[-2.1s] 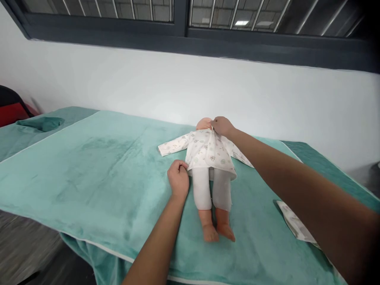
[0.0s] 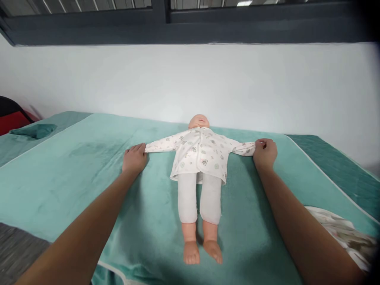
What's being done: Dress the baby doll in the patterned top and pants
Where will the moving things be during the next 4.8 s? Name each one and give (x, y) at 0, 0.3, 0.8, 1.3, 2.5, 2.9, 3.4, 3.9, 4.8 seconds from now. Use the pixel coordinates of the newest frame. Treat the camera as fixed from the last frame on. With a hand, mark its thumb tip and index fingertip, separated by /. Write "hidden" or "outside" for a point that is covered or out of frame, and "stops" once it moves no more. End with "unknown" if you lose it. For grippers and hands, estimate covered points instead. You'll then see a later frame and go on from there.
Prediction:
white patterned baby top: (200, 153) (200, 153) (201, 153) (202, 152) (201, 152) (201, 152) (203, 154) (204, 158) (174, 221)
white patterned baby pants: (344, 236) (344, 236) (344, 236) (344, 236) (344, 236) (344, 236) (344, 236) (344, 236) (317, 238)
left hand: (145, 151)/(147, 145) (145, 152)/(147, 145) (145, 152)/(147, 146) (145, 151)/(146, 144) (139, 151)/(143, 143) (146, 159)/(145, 156) (180, 179)/(180, 174) (176, 179)/(176, 180) (204, 247)/(214, 240)
right hand: (258, 142)/(258, 141) (252, 150)/(256, 143) (255, 150)/(253, 140) (247, 145)/(248, 142) (223, 205)/(223, 189) (223, 178)/(226, 171) (231, 180)/(231, 171) (232, 185)/(234, 177) outside

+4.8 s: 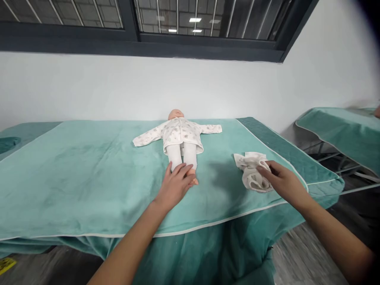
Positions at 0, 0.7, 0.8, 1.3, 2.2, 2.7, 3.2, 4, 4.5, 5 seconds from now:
white patterned baby pants: (254, 171) (187, 154) (184, 156) (198, 160) (168, 164) (174, 151) (172, 175) (178, 166) (173, 166) (176, 170)
left hand: (192, 183)/(197, 178) (155, 152)/(152, 131) (142, 145)/(134, 116) (193, 186)/(190, 160) (156, 149)/(161, 140) (150, 103)/(149, 107) (166, 124)/(165, 130) (171, 148)/(180, 145) (165, 140)/(175, 135) (159, 150)/(170, 136)
right hand: (258, 168)/(258, 169) (196, 125)/(201, 119) (200, 125)/(206, 104) (187, 151)/(181, 139) (176, 145)/(176, 149) (158, 104)/(179, 120) (159, 165)/(161, 161) (174, 137)/(168, 146) unknown

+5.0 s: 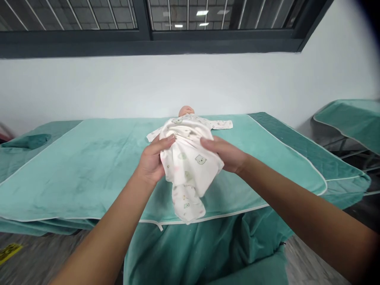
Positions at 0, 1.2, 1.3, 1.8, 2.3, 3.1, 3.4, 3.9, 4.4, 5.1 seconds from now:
baby doll: (187, 112) (187, 112) (187, 112) (199, 136) (198, 137) (195, 140) stops
white patterned baby pants: (189, 162) (202, 186) (202, 184) (196, 168) (200, 167) (195, 159) (194, 156) (196, 155) stops
left hand: (181, 140)/(188, 128) (213, 167)/(209, 166) (215, 163)/(212, 162) (205, 144)/(200, 142) (200, 145)/(197, 144) (192, 141)/(189, 142) (194, 142)/(192, 142) (194, 135)/(191, 137) unknown
right hand: (198, 146)/(184, 148) (214, 167)/(209, 164) (218, 163)/(212, 160) (217, 148)/(216, 151) (213, 145)/(215, 147) (189, 146)/(189, 149) (193, 144)/(197, 143) (195, 143)/(199, 147) (195, 137)/(193, 140) (199, 147)/(190, 144)

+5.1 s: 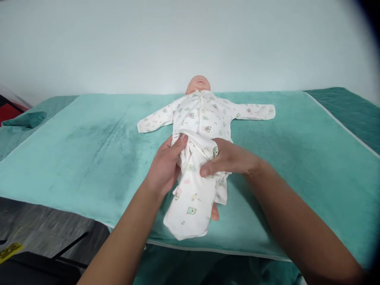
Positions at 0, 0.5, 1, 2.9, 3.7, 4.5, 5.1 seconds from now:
baby doll: (201, 139) (201, 139) (201, 139) (197, 145) (196, 140) stops
white patterned baby top: (202, 116) (202, 116) (202, 116) (202, 116) (202, 116) (203, 112) (233, 125)
white patterned baby pants: (196, 180) (206, 174) (200, 171) (190, 184) (189, 173) (198, 175) (198, 175)
left hand: (189, 134)/(197, 133) (201, 155)/(202, 151) (195, 151)/(199, 149) unknown
right hand: (199, 172)/(185, 157) (201, 152)/(190, 147) (202, 141)/(188, 139) (191, 183)/(193, 178) (193, 162)/(188, 163) (210, 132)/(212, 137) (253, 146)/(257, 151)

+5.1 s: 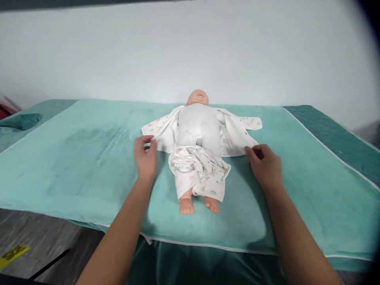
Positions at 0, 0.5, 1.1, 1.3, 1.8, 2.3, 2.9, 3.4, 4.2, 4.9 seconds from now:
baby doll: (199, 142) (199, 142) (199, 142) (199, 142) (199, 142) (194, 139) (196, 135) (201, 133) (200, 138) (200, 138)
white patterned baby pants: (199, 170) (196, 175) (200, 171) (199, 169) (192, 167) (193, 167) (195, 164) (203, 160) (203, 165) (198, 169)
left hand: (155, 143)/(153, 140) (171, 155)/(174, 162) (179, 164)/(178, 165) (180, 157)/(177, 157) (171, 141)/(171, 148) (176, 166)/(180, 149) (182, 161)/(184, 147) unknown
right hand: (246, 149)/(249, 154) (221, 172)/(222, 165) (219, 143)/(223, 146) (217, 143)/(219, 150) (214, 151)/(216, 152) (214, 169)/(214, 163) (216, 170)/(208, 160) (218, 156)/(213, 148) (225, 147)/(225, 146) (217, 156)/(222, 156)

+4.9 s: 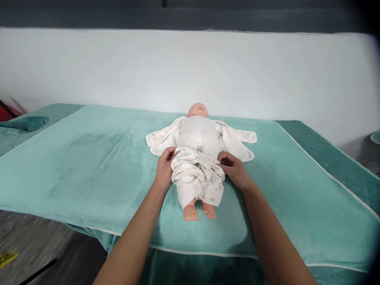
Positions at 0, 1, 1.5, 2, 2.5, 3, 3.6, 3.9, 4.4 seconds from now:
white patterned baby pants: (198, 175) (200, 167) (200, 166) (199, 164) (198, 164) (199, 164) (196, 162) (201, 163) (201, 165)
left hand: (181, 153)/(179, 151) (184, 135)/(181, 144) (183, 139)/(183, 142) (182, 138)/(185, 138) (182, 138)/(182, 138) (187, 142)/(188, 138) (188, 141)/(187, 139) (186, 140)/(186, 137) (181, 135)/(181, 135)
right hand: (216, 164)/(220, 164) (215, 138)/(218, 143) (211, 152)/(215, 148) (212, 141)/(211, 137) (210, 138)/(211, 134) (211, 142)/(212, 135) (207, 145)/(206, 141) (208, 139)/(212, 141) (216, 133)/(217, 132)

